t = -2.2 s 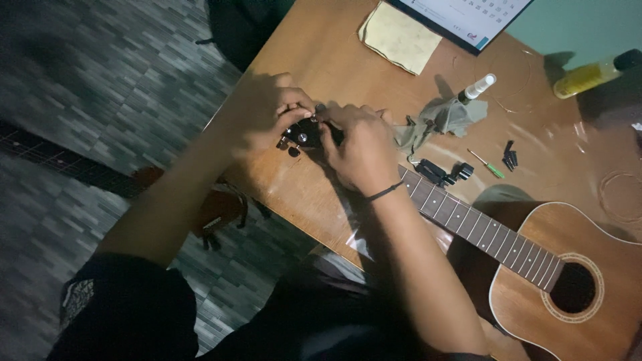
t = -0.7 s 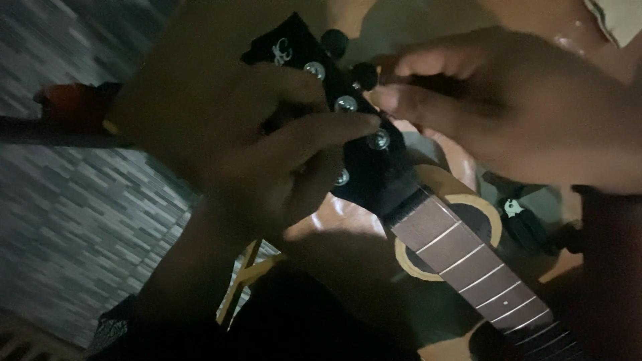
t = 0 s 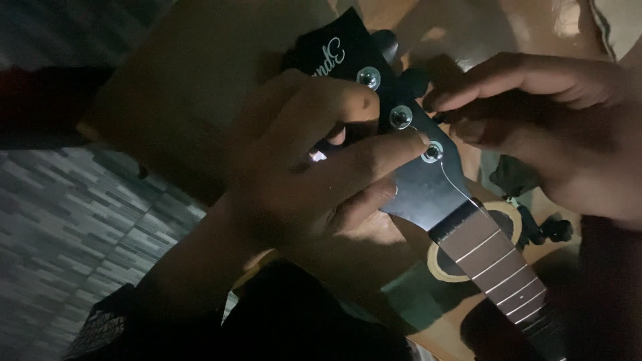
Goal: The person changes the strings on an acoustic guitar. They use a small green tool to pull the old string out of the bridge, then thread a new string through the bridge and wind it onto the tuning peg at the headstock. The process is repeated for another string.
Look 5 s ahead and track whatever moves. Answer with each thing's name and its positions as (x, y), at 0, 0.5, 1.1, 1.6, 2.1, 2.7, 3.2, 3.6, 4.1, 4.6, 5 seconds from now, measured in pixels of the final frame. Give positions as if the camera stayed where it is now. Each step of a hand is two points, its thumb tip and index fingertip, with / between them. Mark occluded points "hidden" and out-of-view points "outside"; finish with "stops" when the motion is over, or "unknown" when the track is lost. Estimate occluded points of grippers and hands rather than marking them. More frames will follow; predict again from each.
small green-handled screwdriver: (538, 217) (538, 217) (538, 217) (538, 217) (538, 217) (538, 217) (538, 217) (538, 217) (538, 217) (538, 217) (510, 279)
thin metal guitar string: (456, 189) (471, 243) (482, 283) (479, 259) (510, 285) outside outside outside outside outside outside
left hand: (406, 157)/(410, 136) (411, 174)/(431, 158) (437, 207)/(417, 167) (413, 209)/(410, 155) (458, 232)/(447, 196) outside outside outside outside (338, 357)/(323, 310) (320, 314)/(318, 321)
right hand: (457, 121)/(434, 103) (446, 207)/(454, 186) (446, 223)/(464, 210) (465, 243)/(493, 225) (483, 267)/(484, 250) outside outside outside outside outside (548, 252)/(539, 237)

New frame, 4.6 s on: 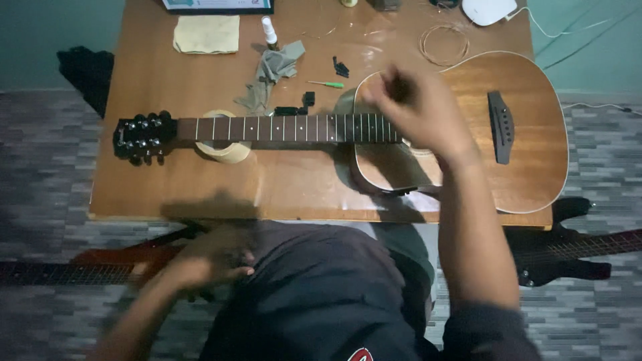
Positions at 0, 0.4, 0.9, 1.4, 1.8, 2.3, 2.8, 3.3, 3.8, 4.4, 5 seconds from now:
small green-handled screwdriver: (328, 84) (379, 122) (453, 178) (461, 154) (454, 130) (459, 129) (465, 128) (469, 123) (474, 121) (465, 112) (500, 92)
thin metal guitar string: (393, 226) (436, 206) (501, 175) hidden hidden hidden hidden hidden hidden hidden hidden
black bridge pin: hidden hidden (507, 111) (507, 111) (507, 111) hidden hidden hidden hidden (506, 106) (538, 102)
left hand: (261, 261)/(250, 248) (218, 235)/(231, 246) (488, 177)/(486, 161) (502, 158)/(502, 154) (489, 126)/(487, 125) (493, 125)/(483, 127) (486, 128)/(477, 132) (479, 127)/(468, 130) (480, 127)/(472, 130) (480, 109)/(470, 108) (506, 98)/(497, 95)
right hand: (364, 103)/(375, 102) (312, 88)/(315, 89) (501, 157)/(506, 158) (531, 144)/(537, 141) (536, 118)/(537, 109) (521, 123)/(520, 106) (511, 130)/(505, 110) (516, 131)/(511, 113) (515, 127)/(510, 109) (515, 112)/(514, 103) (544, 102)/(545, 97)

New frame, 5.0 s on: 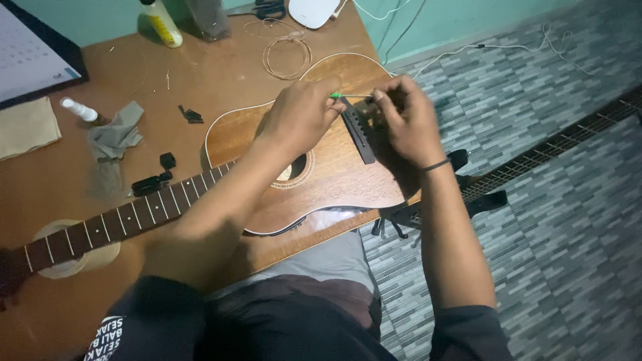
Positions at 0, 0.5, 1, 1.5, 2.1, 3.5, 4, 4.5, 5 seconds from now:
small green-handled screwdriver: (342, 95) (331, 92) (151, 155) (128, 163) (134, 138) (209, 102) stops
thin metal guitar string: hidden hidden hidden hidden (153, 149) outside outside outside (344, 358)
black bridge pin: (372, 98) (360, 93) (216, 73) (163, 99) hidden hidden hidden hidden hidden
left hand: (340, 107)/(331, 107) (339, 98)/(318, 105) (194, 176)/(170, 175) (148, 175)/(118, 190) (155, 164)/(142, 161) outside outside outside outside
right hand: (373, 101)/(372, 95) (357, 103)/(355, 98) (218, 71)/(222, 70) (172, 97)/(169, 95) (119, 123)/(123, 122) outside outside outside (361, 324)/(352, 323)

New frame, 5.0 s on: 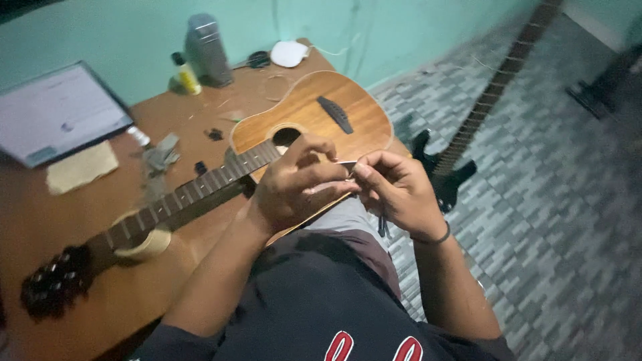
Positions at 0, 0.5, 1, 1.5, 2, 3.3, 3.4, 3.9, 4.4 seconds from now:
thin metal guitar string: (353, 172) (353, 160) (378, 162) (385, 163) (398, 169) (384, 168) (379, 170) (364, 159) (365, 133)
left hand: (351, 184)/(345, 175) (336, 144)/(334, 147) (375, 176)/(377, 179) (389, 168)/(382, 155) (393, 171)/(387, 161) (372, 167)/(376, 173) (375, 183)/(379, 181) (361, 163)/(367, 170) (335, 120)/(337, 133)
right hand: (361, 169)/(357, 177) (368, 159)/(365, 159) (390, 154)/(386, 156) (386, 159)/(389, 160) (404, 154)/(406, 156) (387, 155)/(392, 156) (380, 158)/(386, 158) (368, 158)/(370, 152) (401, 156)/(398, 154)

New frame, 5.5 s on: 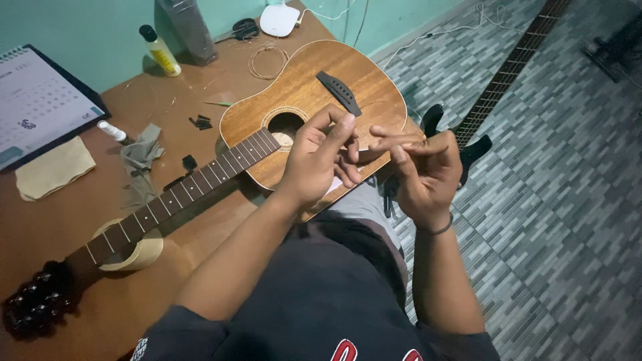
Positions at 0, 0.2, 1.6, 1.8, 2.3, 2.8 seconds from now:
thin metal guitar string: (371, 140) (370, 139) (301, 124) (294, 110) (228, 64) (201, 103)
left hand: (351, 117)/(355, 134) (346, 112)/(349, 128) (279, 120)/(287, 132) (260, 108)/(268, 120) (183, 102)/(187, 109) (177, 147)/(147, 153)
right hand: (395, 149)/(407, 151) (401, 152)/(409, 149) (331, 122)/(339, 121) (327, 117)/(327, 109) (270, 59)/(283, 63) (209, 110)/(204, 98)

